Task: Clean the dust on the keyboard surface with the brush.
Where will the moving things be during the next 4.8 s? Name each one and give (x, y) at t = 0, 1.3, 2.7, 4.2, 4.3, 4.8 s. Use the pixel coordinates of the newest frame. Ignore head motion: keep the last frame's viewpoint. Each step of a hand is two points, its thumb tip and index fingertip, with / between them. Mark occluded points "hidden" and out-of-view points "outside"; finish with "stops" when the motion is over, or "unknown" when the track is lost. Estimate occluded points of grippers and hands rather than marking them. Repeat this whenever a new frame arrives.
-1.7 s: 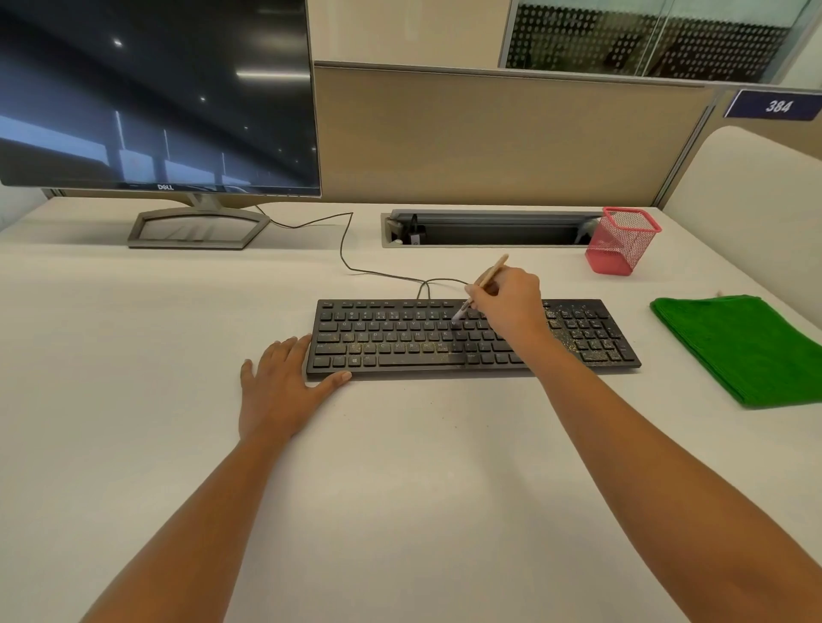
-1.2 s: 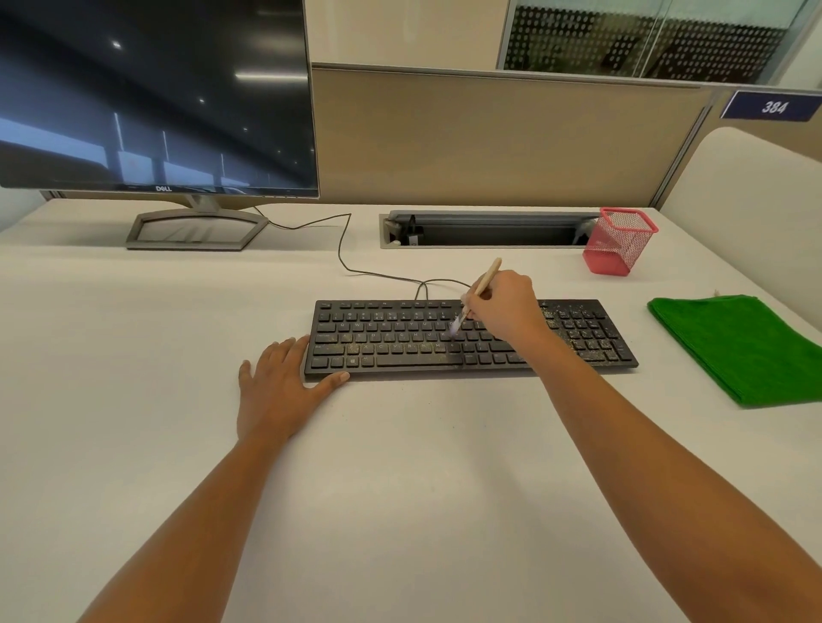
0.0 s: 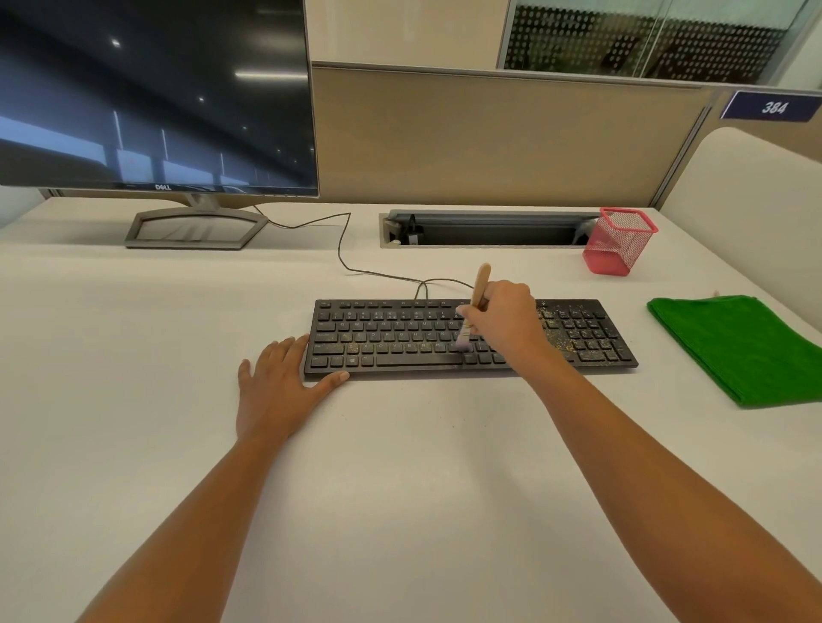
small wooden-handled brush: (474, 306) (458, 307) (344, 311) (339, 304) (342, 305) (331, 294)
right hand: (460, 301)/(475, 305) (445, 303)/(446, 304) (337, 312)/(345, 309) (335, 305)/(341, 306) (337, 304)/(345, 302) (323, 296)/(329, 299)

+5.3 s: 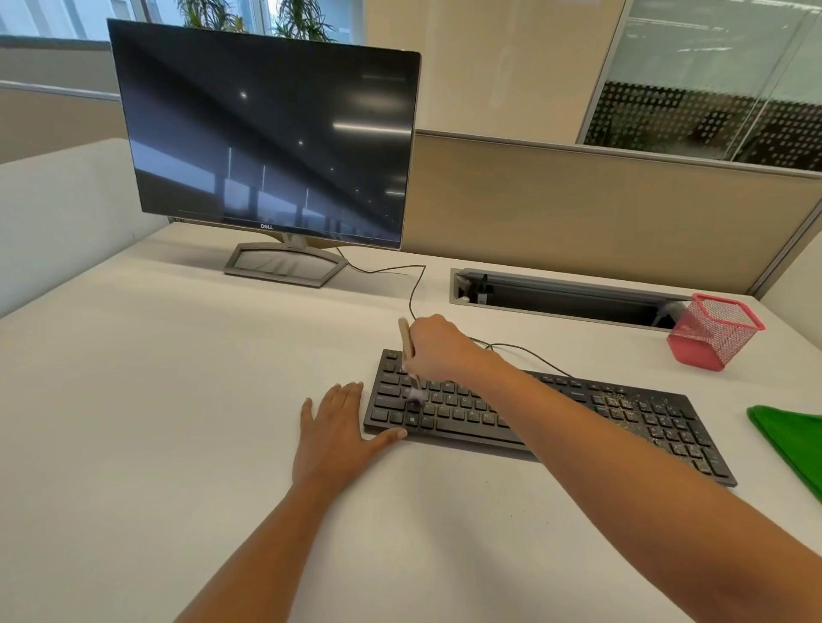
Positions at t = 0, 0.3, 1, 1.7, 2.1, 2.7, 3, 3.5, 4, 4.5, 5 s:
small wooden-handled brush: (411, 361) (390, 354) (419, 359) (415, 346) (428, 339) (425, 354) (428, 343) (437, 347) (440, 346) (440, 342) (447, 347)
right hand: (407, 356)/(410, 353) (387, 355)/(390, 362) (417, 356)/(420, 354) (407, 346)/(415, 352) (423, 338)/(427, 343) (417, 356)/(423, 364) (420, 342)/(421, 348) (428, 345)/(432, 352) (433, 347)/(438, 352) stops

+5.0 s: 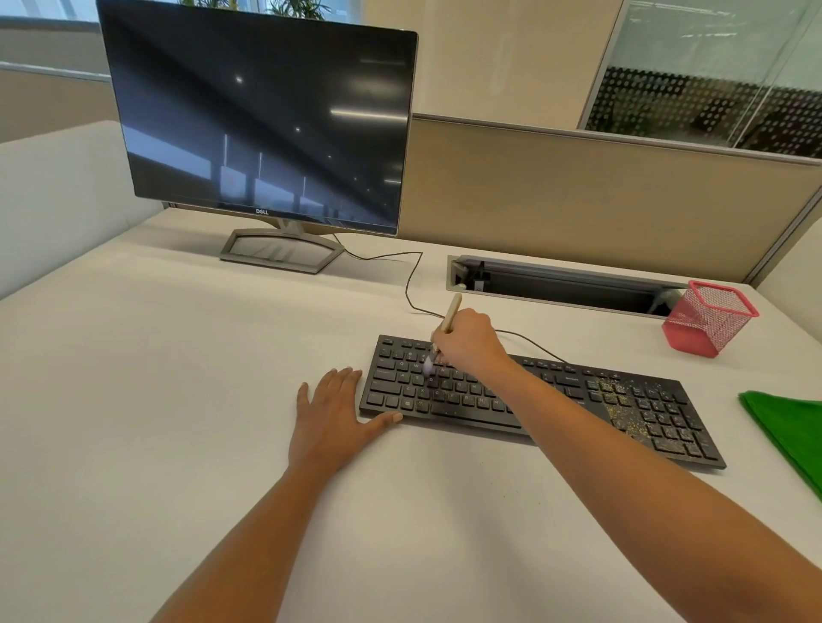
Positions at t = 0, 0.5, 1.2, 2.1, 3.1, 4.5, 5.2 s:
small wooden-handled brush: (443, 333) (415, 349) (420, 345) (423, 348) (430, 338) (440, 341) (447, 349)
right hand: (433, 333)/(439, 340) (404, 354)/(410, 363) (414, 343)/(420, 353) (414, 352)/(422, 358) (419, 338)/(420, 349) (428, 341)/(433, 348) (438, 352)/(445, 360)

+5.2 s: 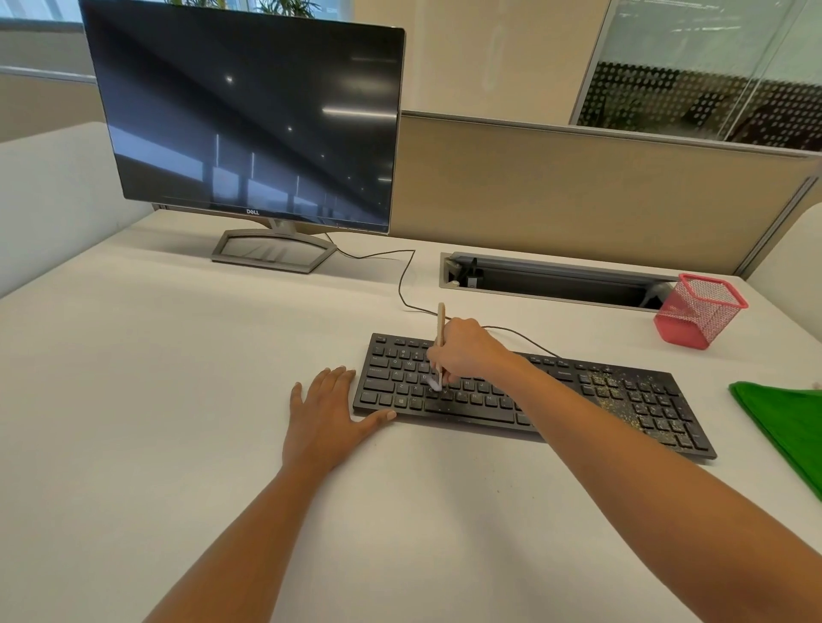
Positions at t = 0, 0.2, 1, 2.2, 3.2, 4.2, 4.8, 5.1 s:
small wooden-handled brush: (439, 346) (448, 330) (456, 342) (447, 334) (448, 336) (461, 347) (472, 352) (448, 339)
right hand: (431, 349)/(438, 357) (438, 325)/(443, 335) (448, 339)/(456, 342) (437, 331)/(440, 342) (438, 337)/(440, 347) (451, 351)/(451, 362) (461, 353)/(465, 364) (439, 338)/(438, 345)

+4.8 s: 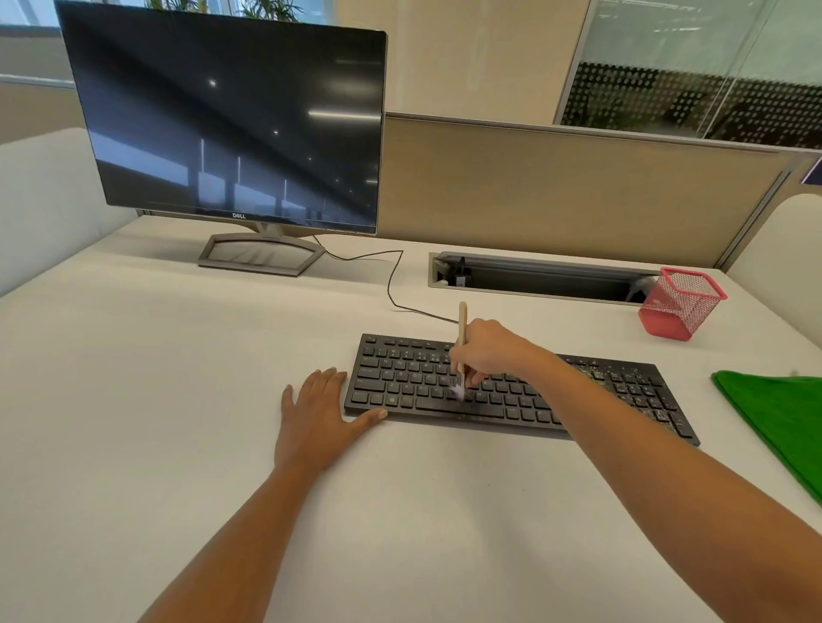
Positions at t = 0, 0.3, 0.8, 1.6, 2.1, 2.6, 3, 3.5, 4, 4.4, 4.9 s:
small wooden-handled brush: (461, 349) (437, 337) (471, 329) (467, 350) (478, 349) (477, 342) (461, 348) (482, 352) (481, 347) (420, 336) (384, 359)
right hand: (450, 350)/(454, 361) (428, 336)/(427, 343) (462, 329)/(467, 339) (457, 349)/(461, 358) (467, 347)/(471, 359) (467, 337)/(469, 346) (452, 352)/(458, 357) (473, 358)/(478, 363) (469, 351)/(471, 357) (408, 337)/(405, 338) (379, 364)/(385, 359)

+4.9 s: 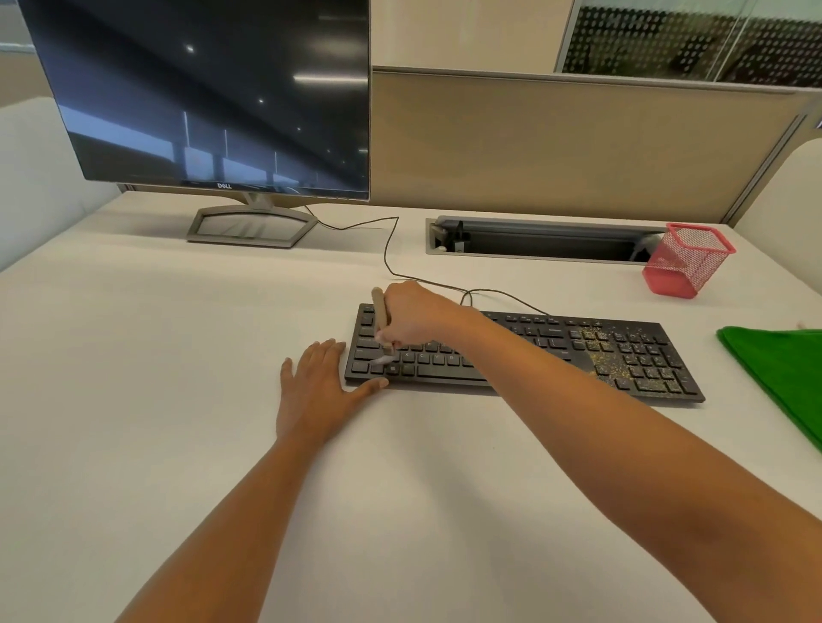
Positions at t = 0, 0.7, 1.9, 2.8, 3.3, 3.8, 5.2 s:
small wooden-handled brush: (383, 328) (401, 309) (403, 312) (426, 313) (426, 317) (423, 308) (440, 323)
right hand: (377, 332)/(384, 328) (396, 309)/(399, 308) (393, 313)/(394, 318) (417, 313)/(422, 310) (417, 315)/(420, 326) (411, 310)/(412, 317) (431, 323)/(435, 329)

